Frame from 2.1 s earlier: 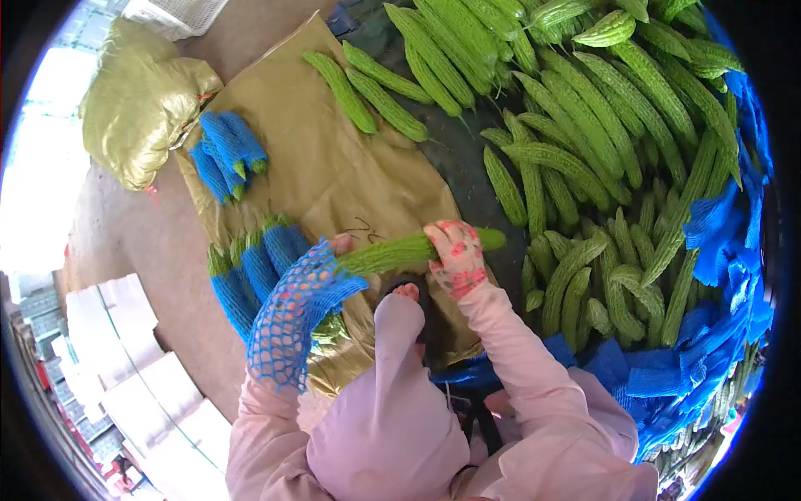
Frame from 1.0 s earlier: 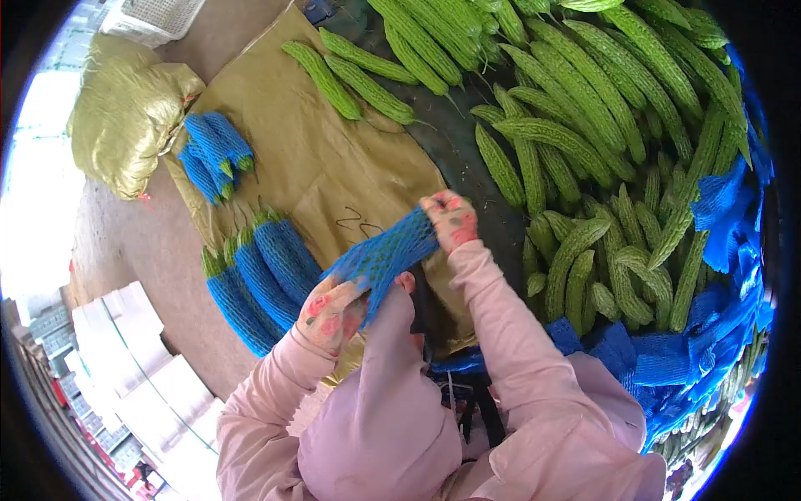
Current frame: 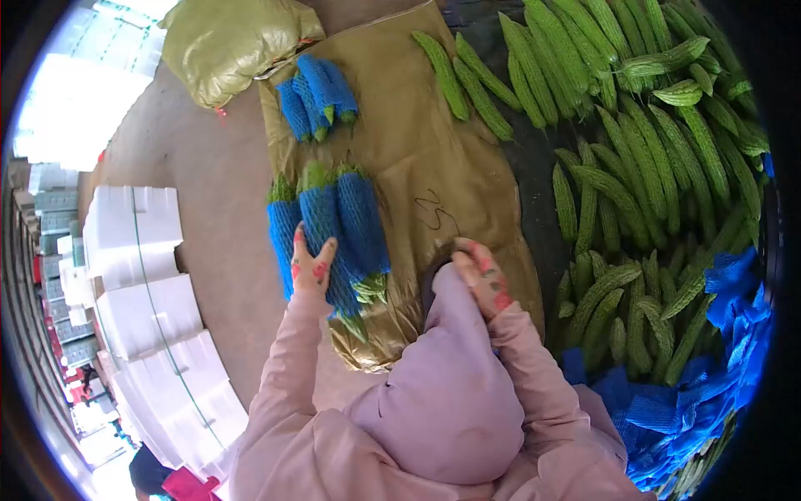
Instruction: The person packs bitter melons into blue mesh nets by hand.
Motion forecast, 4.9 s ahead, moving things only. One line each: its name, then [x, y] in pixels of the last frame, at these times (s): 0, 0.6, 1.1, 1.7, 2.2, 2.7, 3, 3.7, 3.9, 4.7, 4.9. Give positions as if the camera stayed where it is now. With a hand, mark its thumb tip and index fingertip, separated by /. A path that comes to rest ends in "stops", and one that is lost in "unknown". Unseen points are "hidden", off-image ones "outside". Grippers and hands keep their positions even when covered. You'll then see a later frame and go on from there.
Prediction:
bitter melon: [324, 244] [315, 222] stops
blue mesh net: [324, 244] [316, 226] stops
blue mesh net: hidden hidden [566, 345] [616, 489] [598, 474] [613, 404] [630, 358] [581, 342] [568, 309] hidden hidden
flat tan woven sack: [400, 175] [400, 175] [400, 175] [400, 175] [400, 175] [400, 175] [400, 175] [400, 175] [400, 175] [400, 175] [422, 163]
left hand: [337, 243]/[308, 223] [323, 241]/[295, 222] [394, 252]/[396, 223] [632, 477]/[631, 463] [613, 476]/[614, 466] [623, 404]/[627, 397] [609, 424]/[631, 415] [552, 340]/[559, 327] [542, 309]/[553, 298] unknown
right hand: [457, 258]/[458, 244] [512, 366]/[527, 327] [554, 356]/[555, 344] outside/[658, 487] [612, 487]/[632, 438] [617, 401]/[618, 385] [625, 364]/[627, 352] [571, 360]/[573, 352] [547, 357]/[548, 355] [544, 292]/[556, 285] [489, 306]/[493, 294]

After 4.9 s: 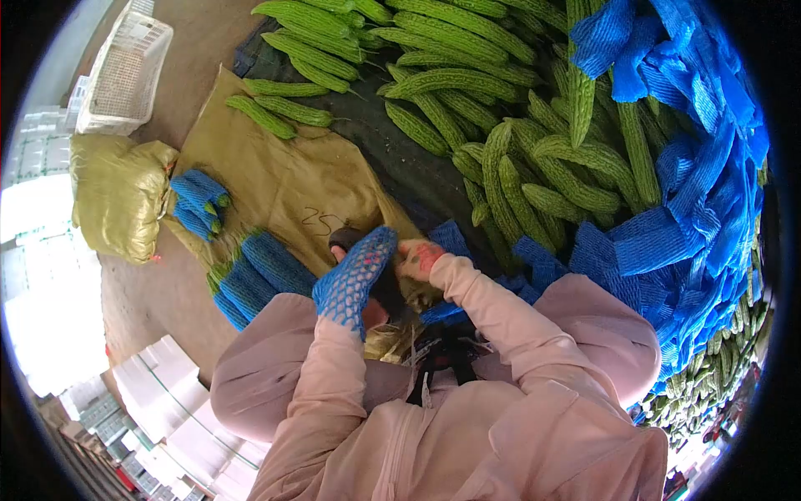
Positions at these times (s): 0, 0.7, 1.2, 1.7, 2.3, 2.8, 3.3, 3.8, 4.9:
bitter melon: hidden hidden [438, 207] [378, 155] [359, 178] [366, 188] [340, 164] [207, 186] [221, 153]
blue mesh net: hidden [331, 295] [334, 254] [282, 249] [313, 244] [365, 187] [338, 163] [203, 182] [219, 151]
flat tan woven sack: [300, 188] [289, 188] [282, 184] stops
right hand: [398, 264]/[400, 251] [403, 255]/[402, 241] [436, 216]/[439, 190] [382, 170]/[374, 126] [344, 203]/[350, 207] [396, 161]/[407, 164] [332, 167]/[340, 153] [381, 218]/[384, 201] [473, 260]/[471, 254]

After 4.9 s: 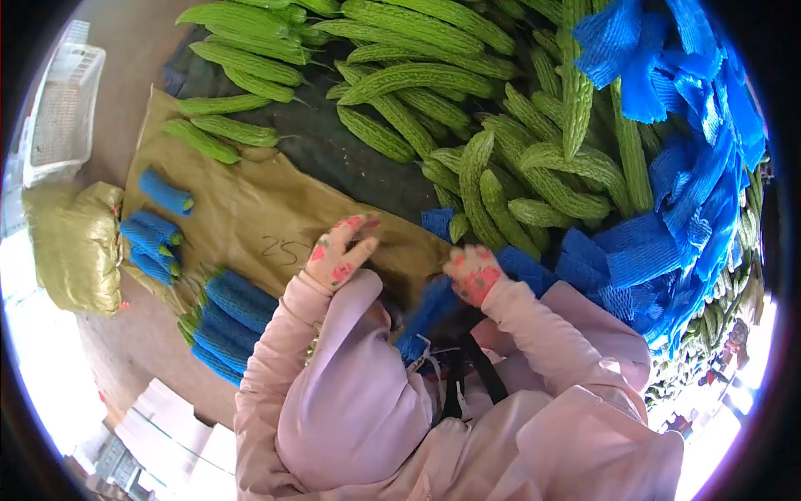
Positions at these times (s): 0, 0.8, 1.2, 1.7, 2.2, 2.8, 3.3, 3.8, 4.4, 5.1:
curved bitter melon: [417, 76] [417, 76] [417, 76] [417, 76] [417, 76] [417, 76] [417, 76] [417, 76] [348, 122] [309, 190]
blue mesh net: [432, 304] [273, 214] [248, 231] [222, 231] [279, 236] [337, 206] [295, 222] [219, 188] [237, 224] [253, 291]
left hand: [371, 243]/[373, 219] [327, 223]/[313, 210] [321, 236]/[299, 207] [317, 234]/[305, 207] [282, 235]/[280, 212] [334, 222]/[344, 204] [347, 204]/[353, 195] [299, 156]/[305, 136] [321, 202]/[288, 157] [313, 257]/[312, 240]
right hand: [457, 281]/[454, 274] [360, 263]/[350, 238] [324, 236]/[313, 205] [323, 229]/[311, 208] [366, 214]/[357, 199] [345, 239]/[348, 228] [305, 290]/[306, 278] [290, 276]/[287, 268] [343, 117]/[345, 119] [310, 259]/[313, 248]

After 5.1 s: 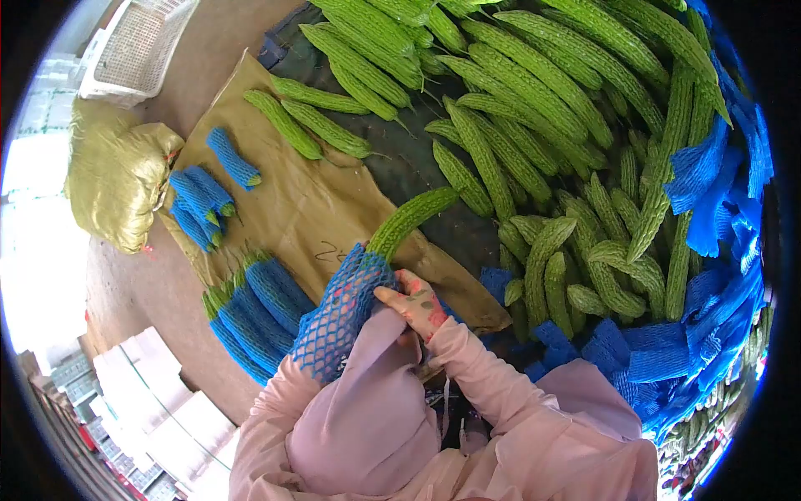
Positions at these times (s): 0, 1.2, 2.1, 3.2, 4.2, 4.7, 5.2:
curved bitter melon: [400, 222] [399, 243] [281, 207] [217, 173] stops
blue mesh net: [340, 313] [397, 245] [282, 207] [216, 172] stops
blue mesh net: [444, 326] [444, 326] hidden [413, 244] [408, 238] [428, 243] [398, 243]
left hand: [380, 283]/[384, 268] [374, 311]/[384, 282] [297, 230]/[278, 220] [366, 210]/[387, 218] [430, 293]/[445, 278] [384, 233]/[399, 222] [407, 241]/[416, 223]
right hand: [382, 286]/[382, 275] [427, 187]/[434, 181] [360, 259]/[367, 232] [458, 286]/[457, 271] [421, 242]/[424, 233] [406, 280]/[409, 272] [378, 309]/[379, 305]

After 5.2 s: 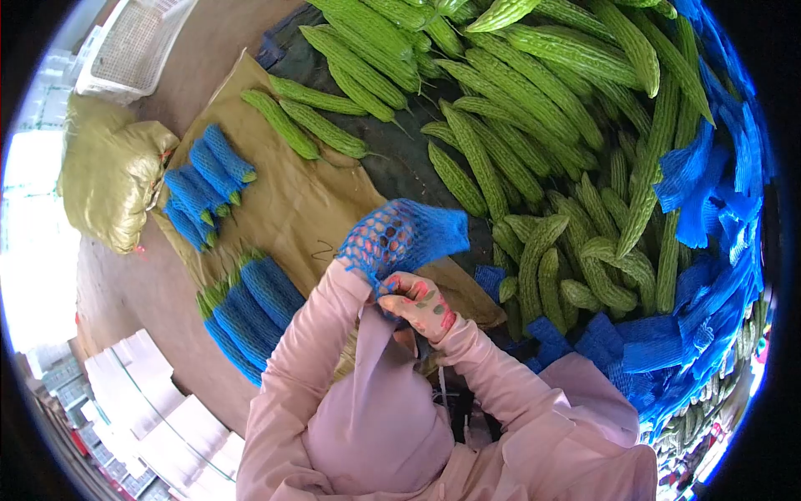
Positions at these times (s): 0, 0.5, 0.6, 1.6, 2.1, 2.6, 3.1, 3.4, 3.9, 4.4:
bitter melon: [478, 159] [478, 159] [478, 159] [395, 238] [400, 246] [367, 235] [353, 238] [360, 232] [363, 217] [187, 186]
blue mesh net: [400, 238] [350, 239] [342, 248] [304, 295] [316, 324] [321, 327] [318, 289] [358, 234] [358, 231] [187, 185]
left hand: [407, 238]/[415, 221] [385, 205]/[374, 179] [371, 197]/[359, 172] [356, 267]/[358, 232] [359, 293]/[365, 271] [358, 281]/[359, 264] [334, 280]/[334, 254] [317, 267]/[328, 242] [311, 275]/[303, 248] [215, 207]/[192, 206]
right hand: [380, 303]/[381, 299] [367, 318]/[367, 315] [370, 310]/[369, 302] [406, 248]/[395, 217] [367, 298]/[388, 244] [356, 290]/[363, 271] [341, 227]/[342, 230] [394, 190]/[403, 187] [350, 244]/[354, 233] [429, 279]/[430, 259]

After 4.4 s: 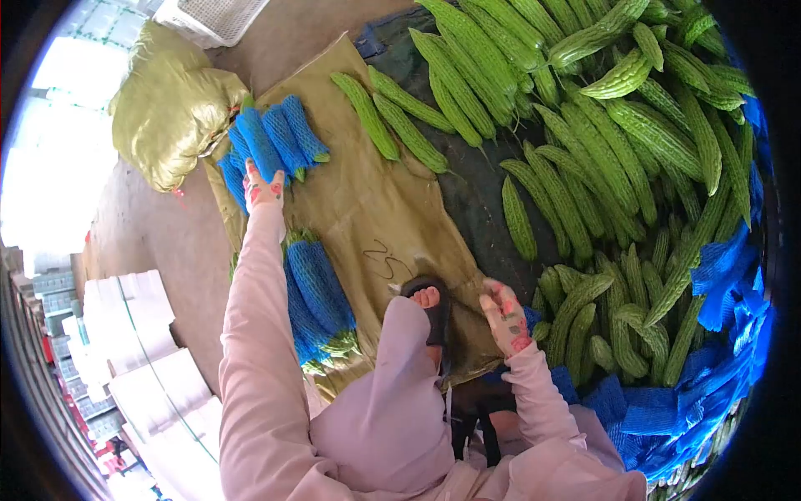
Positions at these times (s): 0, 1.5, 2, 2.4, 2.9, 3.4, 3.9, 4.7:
bitter melon: [259, 145] [318, 84] [319, 84] [330, 125] [330, 125] [330, 125] [330, 125] [335, 129]
blue mesh net: [259, 145] [318, 85] [318, 85] [330, 125] [330, 125] [330, 125] [330, 125] [336, 130]
left hand: [282, 175]/[257, 167] [325, 110]/[326, 111] [331, 107]/[332, 108] [350, 171]/[340, 169] [419, 377]/[417, 375] [332, 422]/[333, 412] [232, 253]/[235, 241] [241, 178]/[240, 184]
right hand: [482, 304]/[486, 286] [507, 399]/[512, 394] [494, 385]/[496, 377] [509, 400]/[512, 388] [545, 430]/[546, 420] [546, 428]/[549, 410] [458, 313]/[457, 293] [325, 154]/[342, 132]

